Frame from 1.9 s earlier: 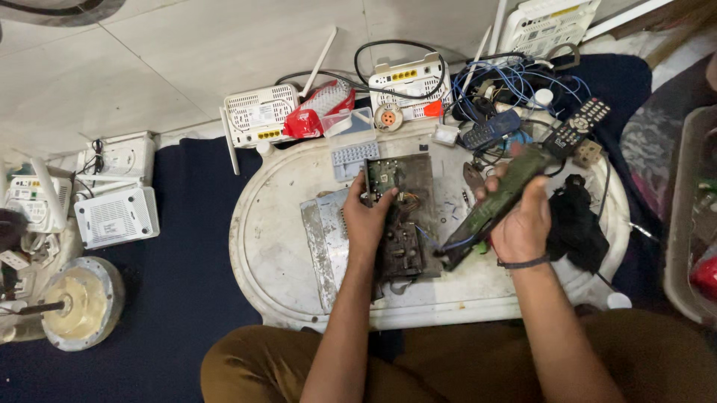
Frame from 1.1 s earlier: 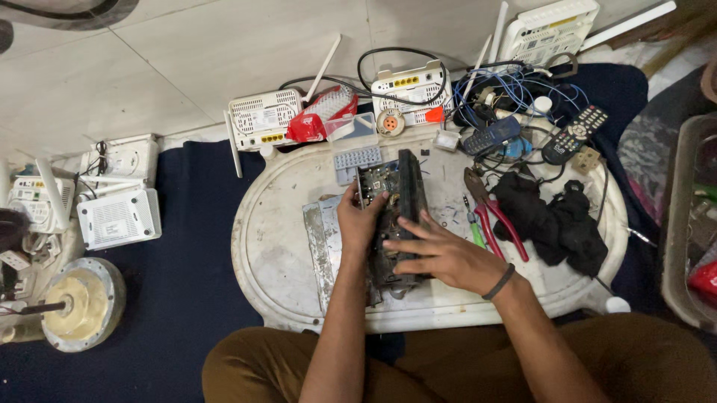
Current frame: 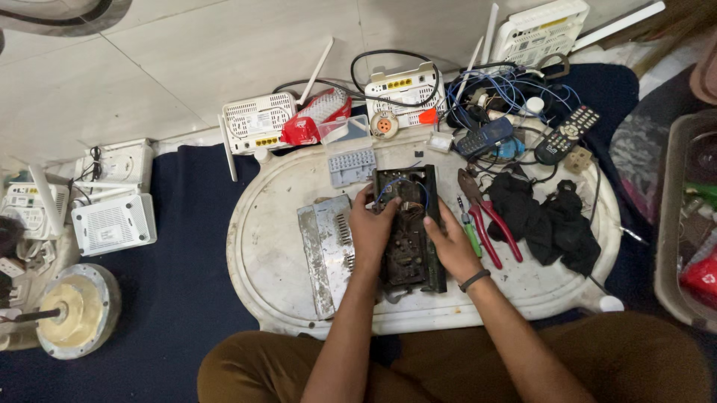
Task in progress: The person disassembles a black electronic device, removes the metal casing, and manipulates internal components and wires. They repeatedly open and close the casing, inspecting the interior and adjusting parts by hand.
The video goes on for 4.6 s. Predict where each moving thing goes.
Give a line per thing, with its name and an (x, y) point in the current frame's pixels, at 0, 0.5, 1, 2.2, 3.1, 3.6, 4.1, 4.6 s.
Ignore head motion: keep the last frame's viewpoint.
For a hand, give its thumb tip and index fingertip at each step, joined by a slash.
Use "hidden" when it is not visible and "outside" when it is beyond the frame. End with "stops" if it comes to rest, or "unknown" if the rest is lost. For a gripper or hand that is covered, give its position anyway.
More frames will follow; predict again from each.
black plastic front panel: (435, 228) (427, 216) (382, 221) (395, 221) (388, 223) (376, 227) (384, 225) (377, 228)
open device chassis with circuit boards: (403, 229) (396, 218) (363, 219) (367, 219) (366, 220) (358, 224) stops
left hand: (397, 199)/(373, 184) (379, 193)/(377, 183) (354, 211)/(355, 194) (353, 206)/(345, 180) (355, 207)/(349, 177) (343, 209)/(350, 184) stops
right hand: (426, 221)/(435, 199) (398, 237)/(442, 201) (383, 249)/(402, 213) (397, 239)/(413, 205) (385, 251)/(408, 211) (382, 256)/(405, 222) stops

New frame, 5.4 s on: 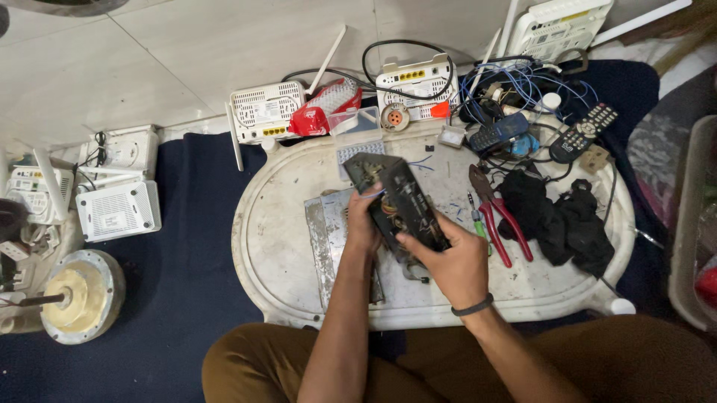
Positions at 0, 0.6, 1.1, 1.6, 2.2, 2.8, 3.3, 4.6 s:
black plastic front panel: (417, 207) (428, 233) (433, 230) (431, 241) (435, 242) (440, 232) (441, 229) (441, 224)
open device chassis with circuit boards: (392, 213) (400, 224) (399, 224) (409, 226) (407, 236) (406, 234) (405, 232) (407, 226)
left hand: (376, 187)/(383, 179) (399, 193)/(403, 191) (395, 191)/(399, 187) (398, 194)/(404, 194) (403, 201)/(406, 203) (399, 201)/(406, 200) (395, 197)/(403, 198) (388, 192)/(394, 191)
right hand: (402, 237)/(418, 208) (406, 231)/(411, 230) (412, 227)/(419, 228) (437, 247)/(408, 234) (450, 256)/(412, 254) (461, 243)/(411, 232) (447, 244)/(416, 218) (434, 225)/(446, 185)

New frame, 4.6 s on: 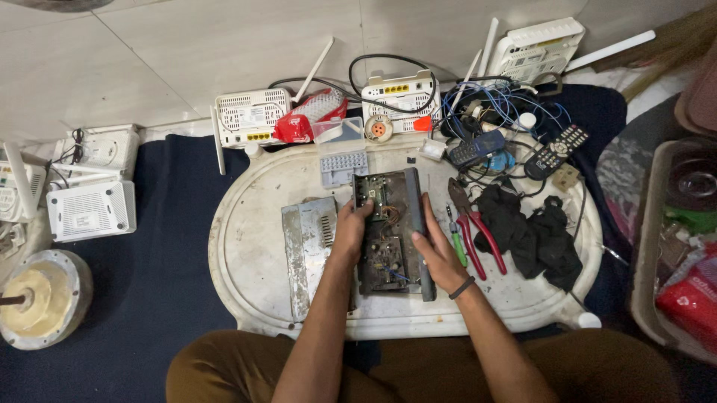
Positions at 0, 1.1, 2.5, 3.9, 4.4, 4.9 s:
black plastic front panel: (420, 233) (427, 217) (421, 223) (413, 262) (395, 245) (385, 233)
open device chassis with circuit boards: (388, 234) (393, 225) (400, 239) (395, 280) (381, 273) (368, 253)
left hand: (371, 200)/(377, 200) (366, 193)/(370, 192) (412, 209)/(390, 180) (414, 262)/(377, 227) (369, 251)/(345, 221) (326, 222)/(323, 199)
right hand: (414, 234)/(426, 196) (422, 226)/(428, 197) (430, 250)/(437, 215) (430, 271)/(434, 236) (411, 263)/(429, 234) (412, 277)/(427, 252)

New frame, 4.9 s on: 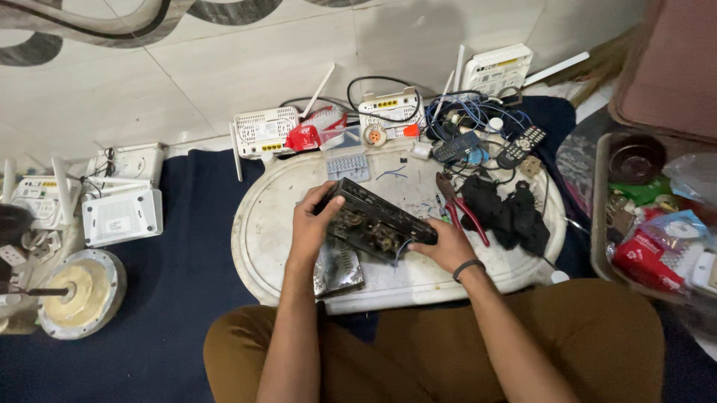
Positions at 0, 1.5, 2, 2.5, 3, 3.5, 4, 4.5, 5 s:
black plastic front panel: (387, 210) (393, 195) (388, 190) (387, 186) (391, 189) stops
open device chassis with circuit boards: (373, 227) (385, 213) (386, 214) (390, 212) (399, 218) (403, 224) stops
left hand: (341, 198)/(336, 183) (337, 193)/(339, 186) (334, 190)/(332, 184) (360, 191)/(327, 167) (372, 198)/(360, 179) (373, 201)/(365, 190) (374, 202)/(365, 195) stops
right hand: (410, 249)/(421, 229) (432, 216)/(438, 193) (430, 207)/(436, 180) (428, 207)/(433, 174) (440, 204)/(451, 179) (444, 199)/(448, 183) stops

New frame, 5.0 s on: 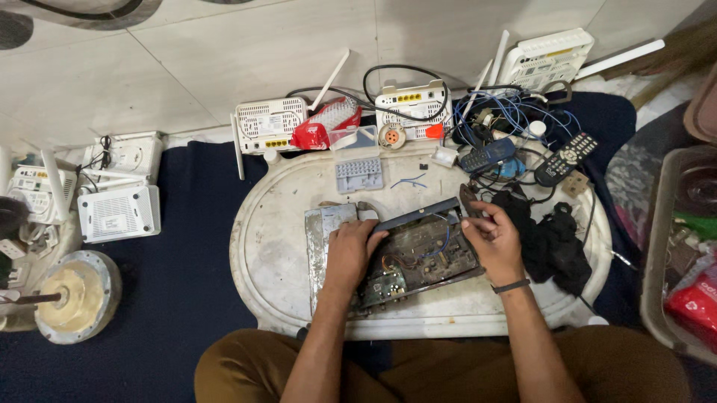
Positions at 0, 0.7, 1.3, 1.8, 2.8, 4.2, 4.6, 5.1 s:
black plastic front panel: (406, 218) (405, 219) (404, 223) (404, 228) (404, 234) (395, 200) (367, 191) (365, 213)
open device chassis with circuit boards: (418, 259) (417, 260) (420, 266) (420, 271) (421, 273) (426, 268) stops
left hand: (384, 233)/(375, 223) (384, 232)/(375, 224) (383, 240)/(378, 236) (384, 244)/(380, 243) (386, 247)/(385, 246) (371, 222)/(380, 214) (375, 222)/(380, 206) (394, 235)/(379, 196)
right hand: (465, 226)/(473, 206) (465, 224)/(480, 212) (465, 225)/(482, 219) (463, 226)/(481, 223) (464, 227)/(477, 222) (471, 224)/(483, 220) stops

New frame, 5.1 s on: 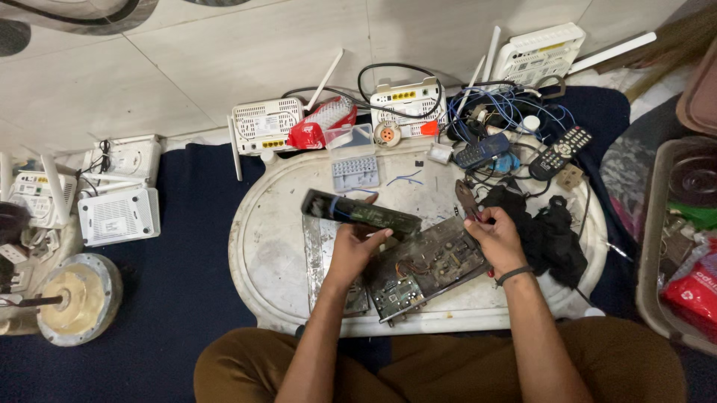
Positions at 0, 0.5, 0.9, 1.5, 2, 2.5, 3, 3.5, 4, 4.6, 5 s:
black plastic front panel: (362, 214) (394, 242) (391, 245) (399, 252) (398, 250) (406, 231) (412, 227) (411, 226) (413, 226) (419, 226) (411, 231)
left hand: (391, 234)/(375, 196) (400, 271)/(401, 218) (391, 293)/(403, 231) (372, 284)/(404, 243) (399, 264)/(400, 239) (394, 257)/(399, 228) (396, 252)/(403, 224) (389, 251)/(400, 222) (394, 251)/(405, 223) stops

